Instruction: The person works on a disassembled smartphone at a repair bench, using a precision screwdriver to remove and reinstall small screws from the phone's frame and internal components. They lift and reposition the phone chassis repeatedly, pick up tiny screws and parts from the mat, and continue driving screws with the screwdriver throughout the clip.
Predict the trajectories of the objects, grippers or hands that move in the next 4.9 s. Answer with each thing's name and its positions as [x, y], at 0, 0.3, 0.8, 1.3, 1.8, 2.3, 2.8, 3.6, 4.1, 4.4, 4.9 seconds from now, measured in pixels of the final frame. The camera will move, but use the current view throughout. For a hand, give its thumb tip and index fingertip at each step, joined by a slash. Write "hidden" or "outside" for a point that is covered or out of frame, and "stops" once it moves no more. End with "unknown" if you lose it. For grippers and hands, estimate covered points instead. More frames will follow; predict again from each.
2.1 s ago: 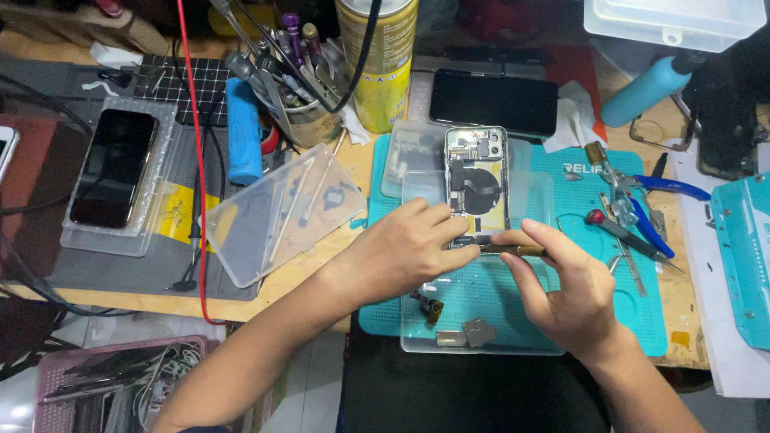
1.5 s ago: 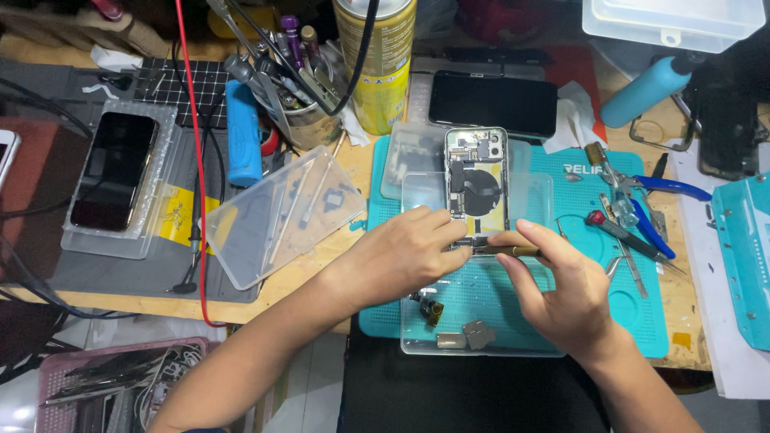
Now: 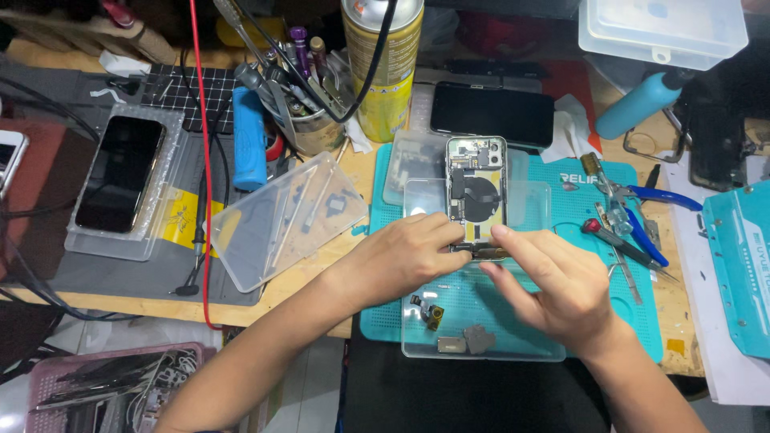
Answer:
opened smartphone chassis: [476, 197] [476, 197] [476, 196] [476, 196] [476, 196] [477, 196] [475, 196] [477, 198] [477, 200] [477, 198] [507, 180]
gold precision screwdriver: [488, 253] [488, 253] [489, 252] [488, 252] [493, 252] [488, 251] [490, 249] [498, 252] [553, 164] [523, 146] [585, 143]
left hand: [444, 263]/[462, 256] [445, 264]/[463, 257] [443, 261]/[462, 254] [444, 261]/[462, 256] [444, 262]/[460, 255] [441, 258]/[452, 251] [442, 258]/[452, 256] [441, 249]/[446, 222] [457, 235]/[449, 202] [456, 221]/[451, 188] [481, 232]/[475, 178]
right hand: [488, 262]/[498, 224] [493, 267]/[499, 227] [494, 263]/[498, 225] [491, 256]/[496, 222] [499, 256]/[495, 219] [494, 261]/[490, 222] [482, 254]/[493, 220] [491, 256]/[504, 221] [553, 175]/[551, 129] [497, 160]/[513, 121] [564, 151]/[586, 110]

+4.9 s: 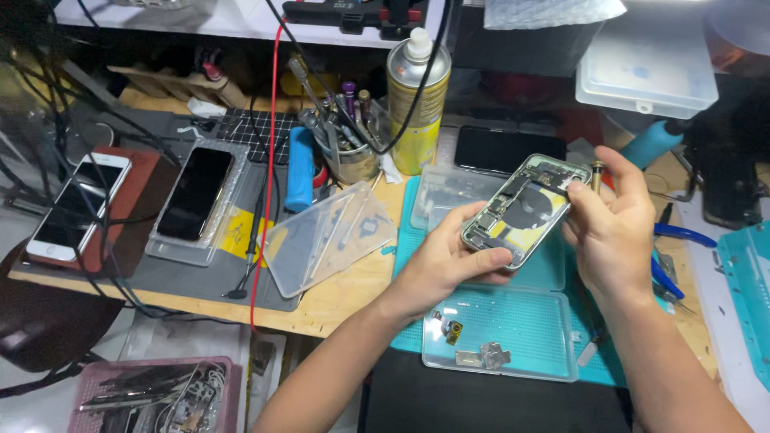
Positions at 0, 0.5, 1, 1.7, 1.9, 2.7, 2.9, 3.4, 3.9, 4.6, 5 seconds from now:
opened smartphone chassis: [525, 212] [521, 242] [532, 259] [529, 260] [529, 258] [541, 265] [540, 264] [542, 268] [544, 265] [533, 217] [510, 189]
gold precision screwdriver: [597, 180] [696, 213] [622, 224] [631, 242] [629, 243] [647, 245] [647, 243] [650, 248] [654, 246] [647, 213] [517, 256]
left hand: [499, 256]/[495, 209] [473, 252]/[483, 210] [480, 238]/[493, 204] [483, 263]/[470, 195] [482, 257]/[468, 193] [480, 264]/[487, 241] [480, 261]/[486, 242] [487, 268]/[491, 242] [483, 271]/[493, 258] [482, 247]/[492, 220] [487, 260]/[495, 238]
right hand: [577, 187]/[598, 152] [656, 204]/[641, 188] [602, 228]/[579, 235] [606, 240]/[588, 241] [602, 238]/[584, 239] [621, 243]/[602, 242] [620, 242]/[601, 241] [621, 244]/[603, 241] [628, 246]/[607, 240] [597, 223]/[613, 200] [507, 268]/[509, 233]

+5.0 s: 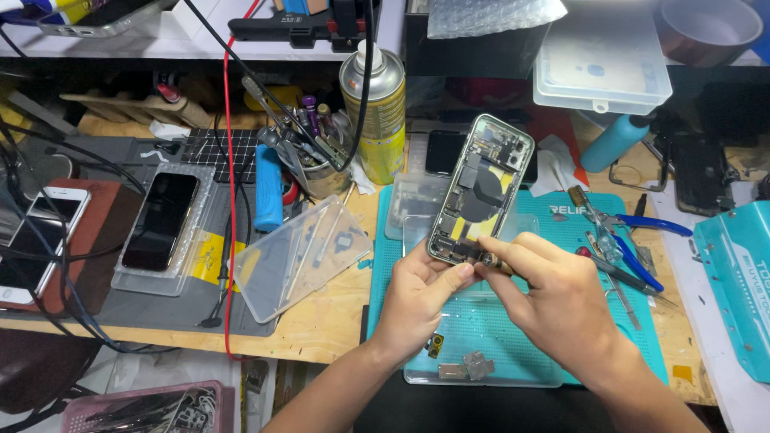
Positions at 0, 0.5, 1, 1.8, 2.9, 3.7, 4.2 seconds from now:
opened smartphone chassis: [482, 192] [480, 201] [486, 207] [488, 209] [490, 209] [487, 213] [474, 197]
gold precision screwdriver: [493, 261] [543, 241] [530, 265] [508, 271] [504, 274] [484, 301] [577, 270]
left hand: [465, 266]/[472, 243] [464, 279]/[472, 252] [461, 296]/[469, 266] [465, 303]/[472, 274] [466, 299]/[470, 264] [464, 296]/[461, 258] [437, 260]/[446, 226]
right hand: [485, 274]/[483, 239] [508, 253]/[507, 252] [502, 280]/[500, 271] [492, 286]/[489, 276] [487, 284]/[481, 273] [480, 302]/[475, 283] [527, 261]/[526, 250]

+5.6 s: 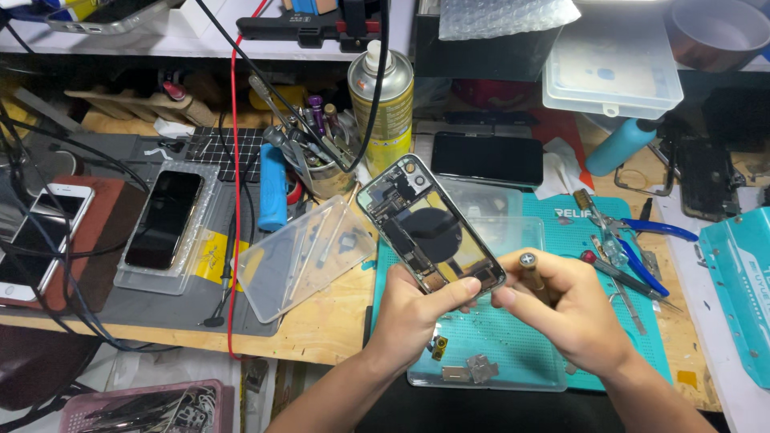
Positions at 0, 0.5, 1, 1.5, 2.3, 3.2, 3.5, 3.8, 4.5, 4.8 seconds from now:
opened smartphone chassis: [431, 231] [431, 235] [450, 196] [428, 188] [445, 192] [464, 224] [449, 221] [435, 208] [427, 202] [433, 205]
gold precision screwdriver: [533, 279] [520, 257] [572, 289] [519, 303] [549, 294] [584, 268] [582, 266] [584, 262] [532, 283] [550, 293]
left hand: [476, 283]/[479, 277] [480, 285]/[483, 269] [453, 253]/[452, 239] [437, 242]/[436, 226] [439, 253]/[449, 210] [460, 286]/[474, 277] [449, 279]/[461, 269] [436, 264]/[447, 255] [432, 251]/[442, 243] [436, 254]/[446, 247]
right hand: [502, 296]/[491, 283] [489, 271]/[487, 277] [587, 246]/[545, 273] [495, 311]/[506, 294] [528, 306]/[544, 282] [601, 256]/[582, 255] [598, 255]/[578, 257] [588, 258]/[564, 258] [523, 281]/[510, 283] [529, 302]/[531, 300]

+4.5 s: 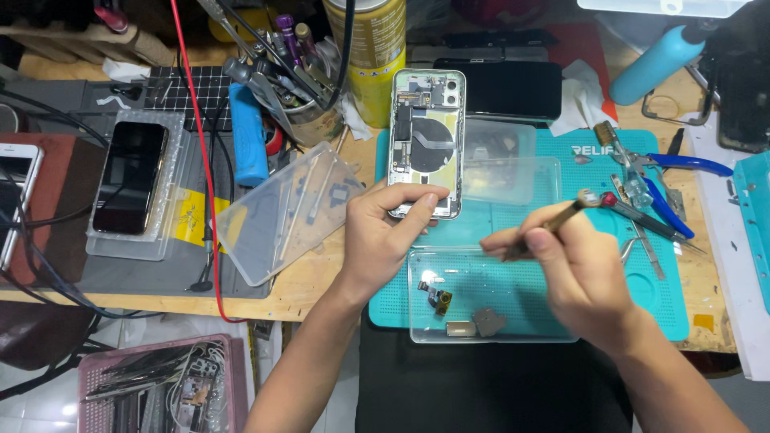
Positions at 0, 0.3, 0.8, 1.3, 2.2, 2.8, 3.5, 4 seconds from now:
opened smartphone chassis: [426, 144] [433, 148] [440, 153] [438, 153] [491, 193] [486, 196] stops
gold precision screwdriver: [544, 231] [563, 241] [526, 249] [510, 246] [611, 264] [604, 264] [602, 258] [600, 257]
left hand: [433, 200]/[443, 191] [438, 203]/[448, 196] [441, 208]/[451, 200] [440, 210]/[451, 202] [501, 292]/[499, 264] [494, 284]/[493, 266] stops
right hand: [533, 229]/[519, 232] [539, 251]/[542, 249] [511, 262]/[515, 239] [496, 259]/[499, 242] [602, 275]/[620, 258] [590, 275]/[609, 255] [587, 266]/[606, 246] [587, 262]/[605, 243]

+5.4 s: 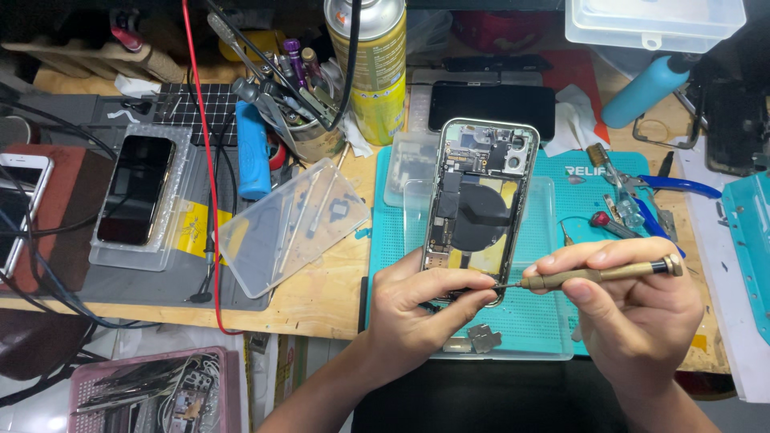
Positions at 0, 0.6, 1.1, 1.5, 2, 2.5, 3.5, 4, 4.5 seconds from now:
opened smartphone chassis: [480, 210] [480, 209] [465, 206] [453, 178] [458, 185] [466, 176] [460, 162] [465, 162] [471, 164]
gold precision screwdriver: [593, 275] [593, 278] [618, 291] [639, 271] [633, 235] [538, 232] [571, 247] [525, 240] [525, 237]
left hand: [491, 299]/[488, 280] [491, 297]/[488, 277] [482, 297]/[478, 269] [460, 247]/[453, 199] [463, 244]/[458, 204] [467, 249]/[460, 208] [464, 249]/[461, 224] [463, 241]/[468, 204] [453, 233]/[469, 212]
right hand: [578, 280]/[596, 263] [573, 284]/[596, 267] [591, 291]/[626, 267] [612, 262]/[650, 244] [646, 224]/[619, 224] [505, 247]/[499, 233] [505, 248]/[521, 216] [495, 247]/[494, 225] [500, 246]/[492, 233]

